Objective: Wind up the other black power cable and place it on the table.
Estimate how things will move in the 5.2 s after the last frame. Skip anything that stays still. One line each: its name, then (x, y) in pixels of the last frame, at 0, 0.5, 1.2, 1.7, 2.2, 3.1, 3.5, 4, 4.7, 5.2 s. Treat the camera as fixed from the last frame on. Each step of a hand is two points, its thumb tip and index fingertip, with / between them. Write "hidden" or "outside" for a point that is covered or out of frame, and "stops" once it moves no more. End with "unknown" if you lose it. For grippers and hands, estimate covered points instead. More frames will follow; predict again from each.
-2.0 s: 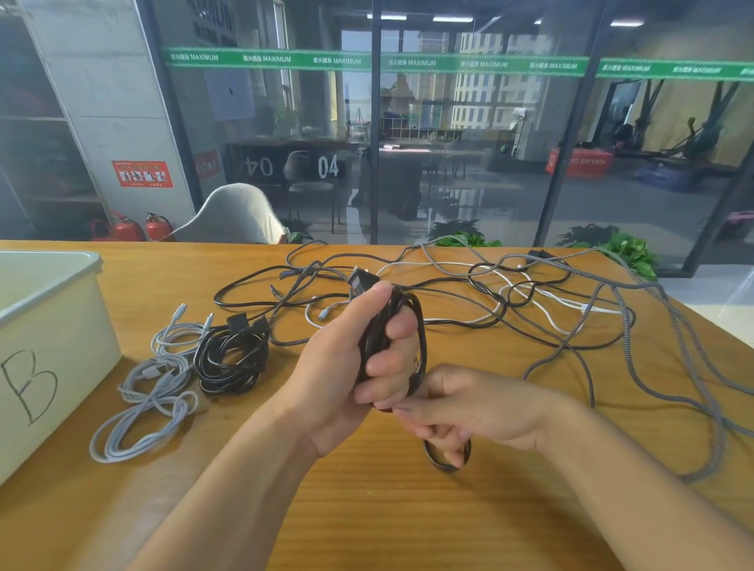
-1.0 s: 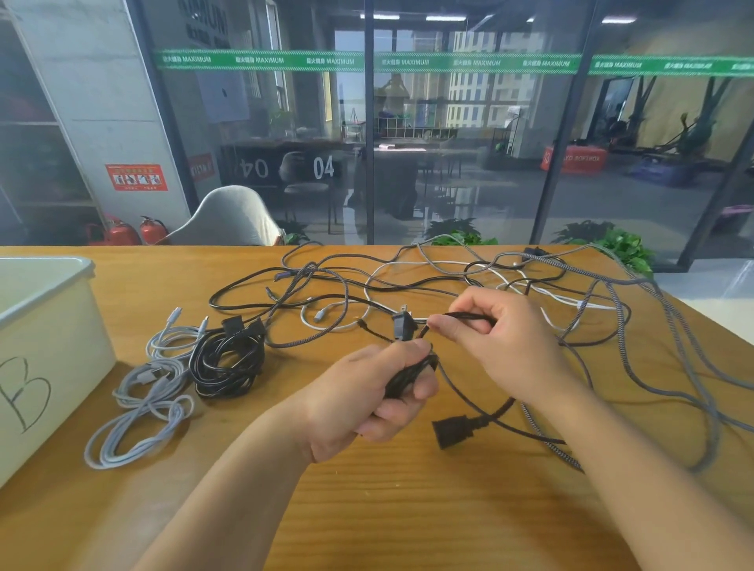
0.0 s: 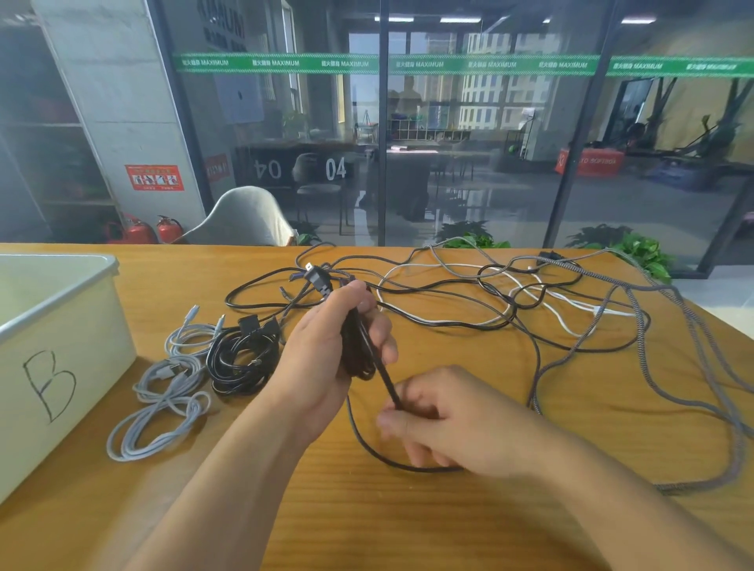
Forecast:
black power cable: (358, 344) (387, 330) (433, 359) (420, 360) (424, 363) (394, 338) (397, 337) (394, 344) (391, 350) (401, 343)
left hand: (368, 284)/(367, 319) (388, 318)/(352, 345) (435, 317)/(390, 377) (368, 298)/(415, 339) (401, 311)/(441, 304) (357, 282)/(386, 289) (359, 277)/(389, 285) (359, 283)/(388, 294) (370, 289)/(394, 321) (372, 289)/(392, 325)
right hand: (378, 414)/(393, 435) (408, 357)/(420, 300) (452, 309)/(406, 338) (453, 306)/(433, 354) (449, 309)/(442, 286) (421, 318)/(413, 338) (402, 357)/(404, 346) (389, 380)/(384, 369) (391, 354)/(396, 325) (440, 316)/(424, 317)

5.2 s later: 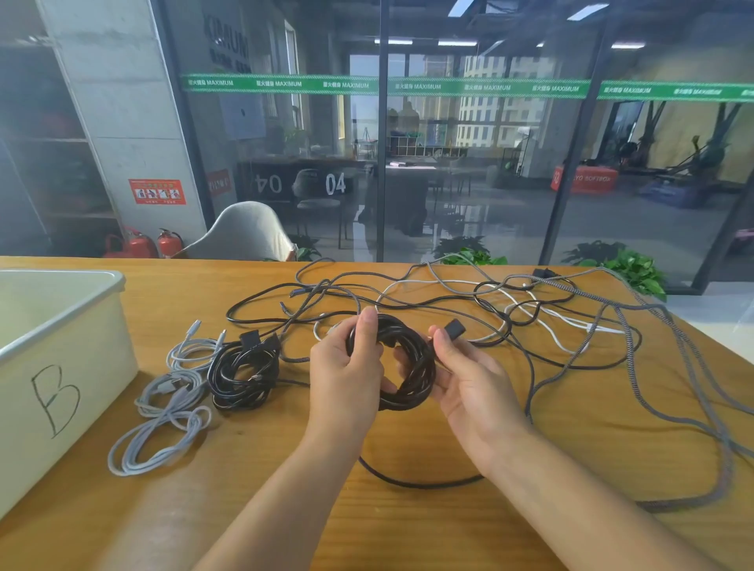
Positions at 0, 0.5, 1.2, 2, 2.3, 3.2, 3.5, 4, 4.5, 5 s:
black power cable: (398, 360) (437, 358) (438, 357) (429, 367) (428, 370) (407, 409) (420, 382) (426, 387) (434, 388) (423, 385)
left hand: (371, 307)/(389, 343) (386, 327)/(420, 333) (425, 400)/(437, 381) (393, 346)/(420, 336) (426, 385)/(417, 329) (395, 325)/(399, 347) (419, 349)/(425, 335) (407, 377)/(427, 335) (423, 374)/(438, 339) (413, 376)/(422, 337)
right hand: (436, 334)/(421, 335) (468, 317)/(471, 315) (471, 313)/(466, 312) (452, 329)/(453, 332) (447, 331)/(448, 329) (402, 371)/(399, 353) (427, 344)/(422, 337) (423, 351)/(428, 324) (443, 327)/(440, 324) (429, 343)/(430, 302)

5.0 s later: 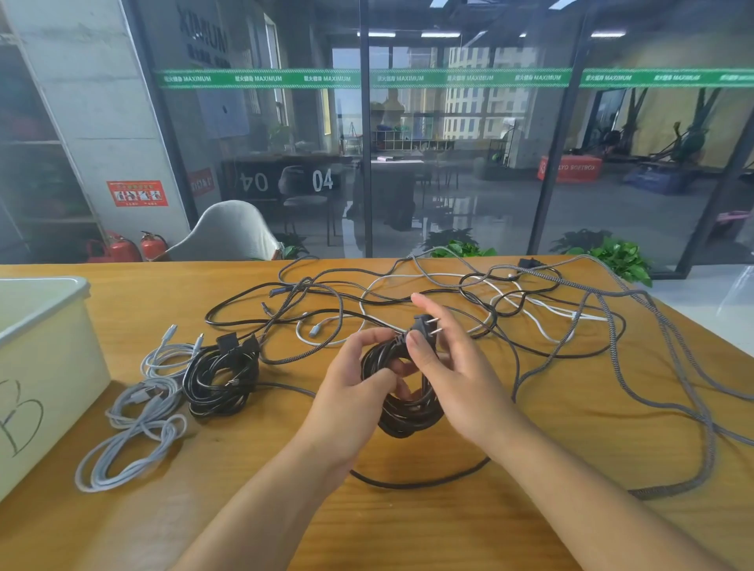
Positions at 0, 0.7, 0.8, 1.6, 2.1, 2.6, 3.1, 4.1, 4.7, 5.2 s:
black power cable: (404, 383) (402, 377) (409, 378) (405, 396) (405, 398) (411, 396) (404, 390) (409, 396) (393, 390) (391, 360)
left hand: (394, 374)/(402, 333) (389, 329)/(405, 323) (395, 328)/(413, 322) (398, 329)/(413, 345) (425, 352)/(422, 347) (417, 350)/(422, 338) (414, 345)/(416, 335) (407, 329)/(394, 369) (370, 324)/(380, 356) (365, 321)/(376, 318)
right hand: (408, 339)/(409, 297) (422, 333)/(418, 305) (438, 326)/(419, 317) (432, 320)/(410, 336) (430, 315)/(404, 344) (433, 319)/(410, 341) (424, 322)/(412, 337) (419, 315)/(410, 360) (411, 326)/(383, 340) (414, 336)/(414, 309)

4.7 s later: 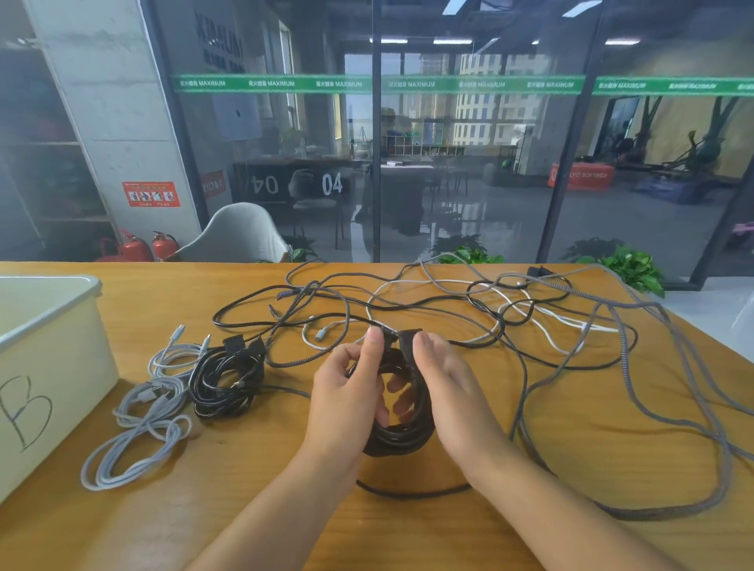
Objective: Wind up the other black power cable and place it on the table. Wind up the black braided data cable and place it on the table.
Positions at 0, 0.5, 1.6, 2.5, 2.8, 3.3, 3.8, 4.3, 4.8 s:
black power cable: (398, 398) (397, 367) (259, 441) (208, 450) stops
black braided data cable: (442, 492) (442, 492) (442, 492) (442, 492) (442, 492) (409, 418) (432, 404) (440, 490) (448, 490)
left hand: (376, 330)/(385, 363) (371, 327)/(382, 324) (248, 435)/(249, 386) (190, 458)/(187, 393) (203, 454)/(192, 390) (360, 425)/(345, 367) (379, 366)/(365, 347) (399, 390)/(401, 386) (427, 403)/(420, 411)
right hand: (417, 334)/(389, 347) (420, 343)/(420, 316) (268, 485)/(304, 361) (214, 477)/(222, 402) (232, 479)/(224, 415) (421, 409)/(404, 405) (413, 403)/(404, 406) (419, 379)/(409, 367) (426, 377)/(412, 379)

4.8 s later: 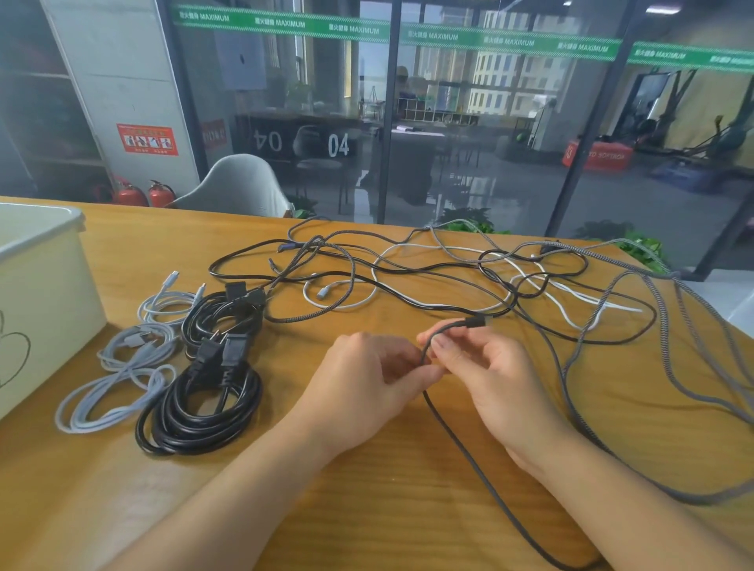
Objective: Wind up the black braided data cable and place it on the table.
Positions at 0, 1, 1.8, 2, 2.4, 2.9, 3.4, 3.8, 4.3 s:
black braided data cable: (471, 461) (473, 450) (476, 452) (481, 450) (493, 410) (457, 385) (450, 321) (424, 332) (396, 339)
left hand: (438, 368)/(429, 377) (381, 298)/(405, 322) (390, 285)/(446, 325) (389, 280)/(437, 326) (384, 276)/(432, 323) (400, 289)/(441, 342) (422, 322)/(458, 366) (431, 333)/(450, 390) (377, 288)/(429, 296)
right hand: (437, 341)/(423, 342) (407, 374)/(397, 385) (397, 381)/(398, 413) (399, 384)/(426, 413) (434, 380)/(435, 393) (465, 394)/(472, 406) (465, 312)/(456, 341) (442, 332)/(430, 362) (410, 365)/(408, 409)

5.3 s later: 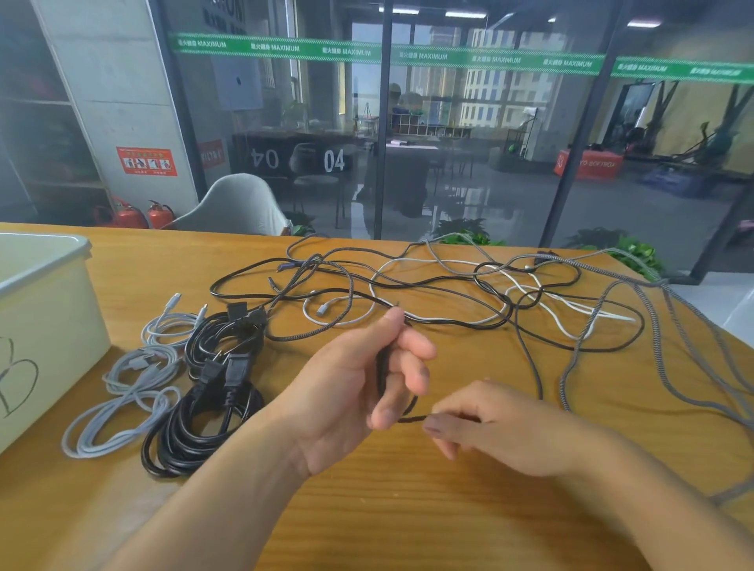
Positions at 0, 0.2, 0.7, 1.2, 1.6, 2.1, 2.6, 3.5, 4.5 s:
black braided data cable: (386, 371) (397, 402) (411, 363) (386, 362) (393, 369) (441, 382) (415, 349) (396, 362) (429, 390)
left hand: (400, 309)/(432, 357) (433, 346)/(467, 412) (424, 345)/(461, 373) (372, 304)/(416, 300) (407, 314)/(470, 329) (457, 373)/(487, 402) (430, 352)/(455, 374) (391, 308)/(436, 308) (441, 369)/(472, 399)
right hand: (415, 422)/(448, 456) (452, 393)/(468, 412) (444, 349)/(448, 372) (397, 413)/(394, 453) (408, 419)/(425, 456) (452, 358)/(501, 370) (455, 340)/(438, 369) (388, 437)/(402, 489) (463, 335)/(478, 362)

